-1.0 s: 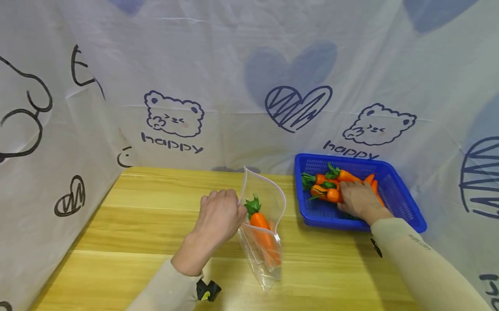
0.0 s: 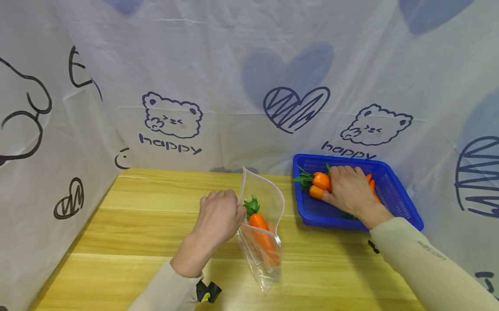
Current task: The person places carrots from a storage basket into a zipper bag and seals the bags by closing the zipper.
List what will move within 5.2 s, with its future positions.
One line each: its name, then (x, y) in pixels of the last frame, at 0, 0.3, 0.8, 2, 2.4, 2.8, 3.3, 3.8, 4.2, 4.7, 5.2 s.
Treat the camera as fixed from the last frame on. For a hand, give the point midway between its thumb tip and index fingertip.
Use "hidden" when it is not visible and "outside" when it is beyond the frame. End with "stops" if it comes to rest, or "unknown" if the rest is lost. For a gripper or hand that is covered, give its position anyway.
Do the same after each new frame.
clear zipper bag: (262, 232) (264, 231) (264, 235) (263, 237) (254, 235) stops
toy carrot with broad leaves: (334, 187) (320, 184) (297, 210) (263, 242) (251, 241) stops
right hand: (321, 185) (308, 181) (282, 202) (268, 194) (279, 200) (277, 204) (279, 205) (280, 205) (282, 199) (318, 178) (318, 193)

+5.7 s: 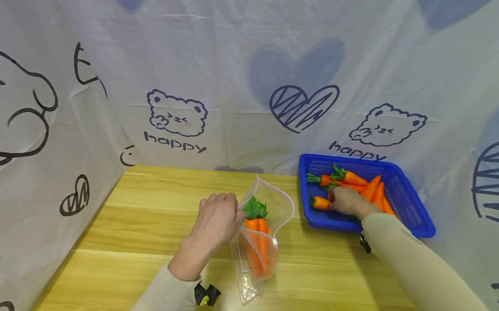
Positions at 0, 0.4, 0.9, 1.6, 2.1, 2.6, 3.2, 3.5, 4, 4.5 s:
toy carrot with broad leaves: (265, 244) (265, 244) (265, 244) (265, 244) (265, 245) (265, 245) (264, 246) (264, 246) (265, 248) (265, 258)
toy carrot with broad leaves: (254, 244) (254, 244) (254, 244) (255, 244) (254, 245) (254, 245) (253, 245) (252, 245) (255, 249) (253, 255)
toy carrot with broad leaves: (329, 206) (328, 203) (339, 210) (339, 209) (339, 207) (345, 198) (336, 195) (328, 195) (296, 220) (267, 230)
left hand: (233, 211) (232, 211) (234, 212) (234, 213) (235, 212) (233, 212) (233, 212) (234, 211) (243, 211) (244, 214)
right hand: (322, 202) (320, 201) (332, 206) (332, 205) (331, 202) (335, 196) (328, 193) (320, 195) (287, 210) (263, 214)

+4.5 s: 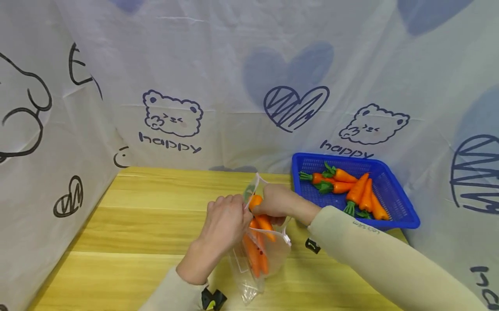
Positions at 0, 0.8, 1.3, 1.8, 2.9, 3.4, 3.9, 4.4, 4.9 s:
clear zipper bag: (259, 241) (250, 240) (248, 242) (249, 242) stops
toy carrot with broad leaves: (263, 251) (260, 241) stops
toy carrot with broad leaves: (251, 250) (242, 248) (240, 249) (241, 249) stops
toy carrot with broad leaves: (264, 224) (253, 236) stops
toy carrot with thin stalks: (357, 190) (357, 190) (357, 190) (357, 190) (359, 186) (352, 193) (345, 200) (342, 203) (340, 202)
left hand: (241, 210) (225, 210) (220, 212) (223, 212) (227, 213) stops
right hand: (260, 210) (279, 207) (281, 203) (332, 180) (334, 202) unknown

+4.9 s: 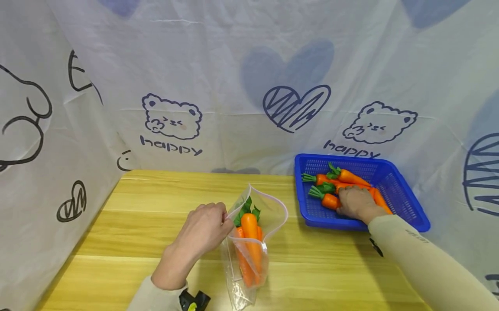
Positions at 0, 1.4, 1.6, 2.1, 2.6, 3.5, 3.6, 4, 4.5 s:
toy carrot with broad leaves: (242, 253) (242, 254) (242, 253) (241, 254) (240, 255) (242, 259) (242, 261) (242, 264) (244, 267)
toy carrot with broad leaves: (252, 241) (252, 242) (251, 242) (251, 241) (249, 243) (252, 243) (252, 244) (254, 246) (256, 254)
toy carrot with thin stalks: (342, 205) (340, 200) (342, 195) (335, 189) (316, 192) (279, 224) (270, 221) (261, 226) (255, 235)
left hand: (225, 220) (225, 220) (225, 219) (226, 217) (226, 217) (233, 218) (235, 218) (238, 221) (241, 221)
right hand: (334, 201) (327, 196) (330, 192) (325, 186) (309, 188) (274, 214) (267, 212) (256, 215) (253, 219)

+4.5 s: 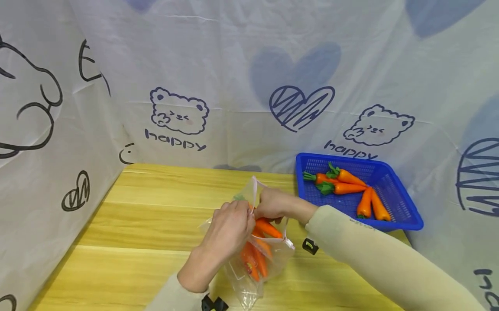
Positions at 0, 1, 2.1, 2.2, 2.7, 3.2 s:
clear zipper bag: (254, 245) (248, 245) (236, 232) (242, 224) (251, 220) (254, 229)
toy carrot with broad leaves: (261, 246) hidden (240, 228) (252, 223) (261, 216) (262, 225)
toy carrot with thin stalks: (264, 225) (258, 232) (232, 237) (241, 230) (251, 229) (253, 240)
left hand: (247, 215) (251, 225) (221, 199) (216, 194) (217, 198) (218, 199)
right hand: (258, 214) (248, 219) unknown

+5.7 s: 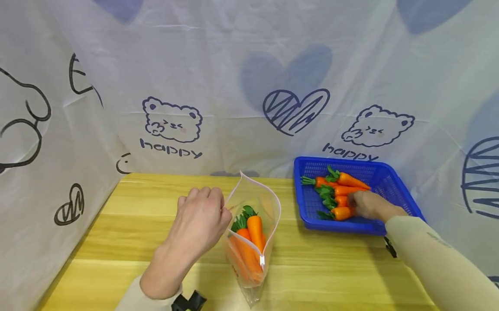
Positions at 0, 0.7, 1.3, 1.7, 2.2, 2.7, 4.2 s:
toy carrot with broad leaves: hidden (343, 214) (343, 215) (349, 203) (350, 194) (334, 191) (268, 226)
left hand: (218, 208) (223, 209) (225, 210) (224, 211) (224, 209) (226, 210) (232, 212)

